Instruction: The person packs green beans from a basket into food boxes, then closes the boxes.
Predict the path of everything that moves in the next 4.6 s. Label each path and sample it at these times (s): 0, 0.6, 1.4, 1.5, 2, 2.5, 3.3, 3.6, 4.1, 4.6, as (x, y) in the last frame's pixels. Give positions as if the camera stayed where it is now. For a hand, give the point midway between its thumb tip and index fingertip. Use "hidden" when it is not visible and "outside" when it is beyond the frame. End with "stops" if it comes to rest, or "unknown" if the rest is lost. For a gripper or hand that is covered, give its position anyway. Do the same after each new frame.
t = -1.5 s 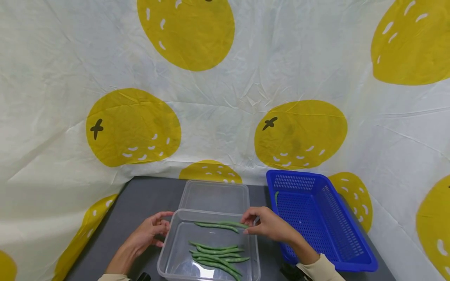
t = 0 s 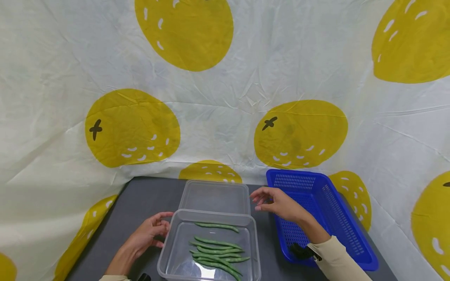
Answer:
green bean: (277, 203) (277, 203) (277, 208) (279, 211) (287, 217) (293, 218) (294, 216) (296, 214) (293, 208) (295, 204)
right hand: (258, 204) (280, 193) (283, 203) (285, 204) (292, 209) (298, 212) (306, 217) (308, 217) (305, 213) (307, 209)

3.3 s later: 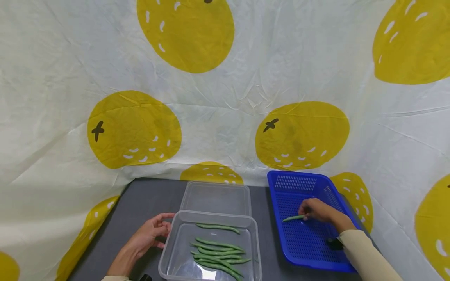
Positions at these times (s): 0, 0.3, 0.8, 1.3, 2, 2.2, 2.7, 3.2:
green bean: (295, 217) (297, 215) (294, 209) (296, 205) (280, 206) (274, 205) (264, 207) hidden
right hand: (308, 218) (309, 218) (307, 214) (308, 210) (292, 212) (287, 213) (274, 213) unknown

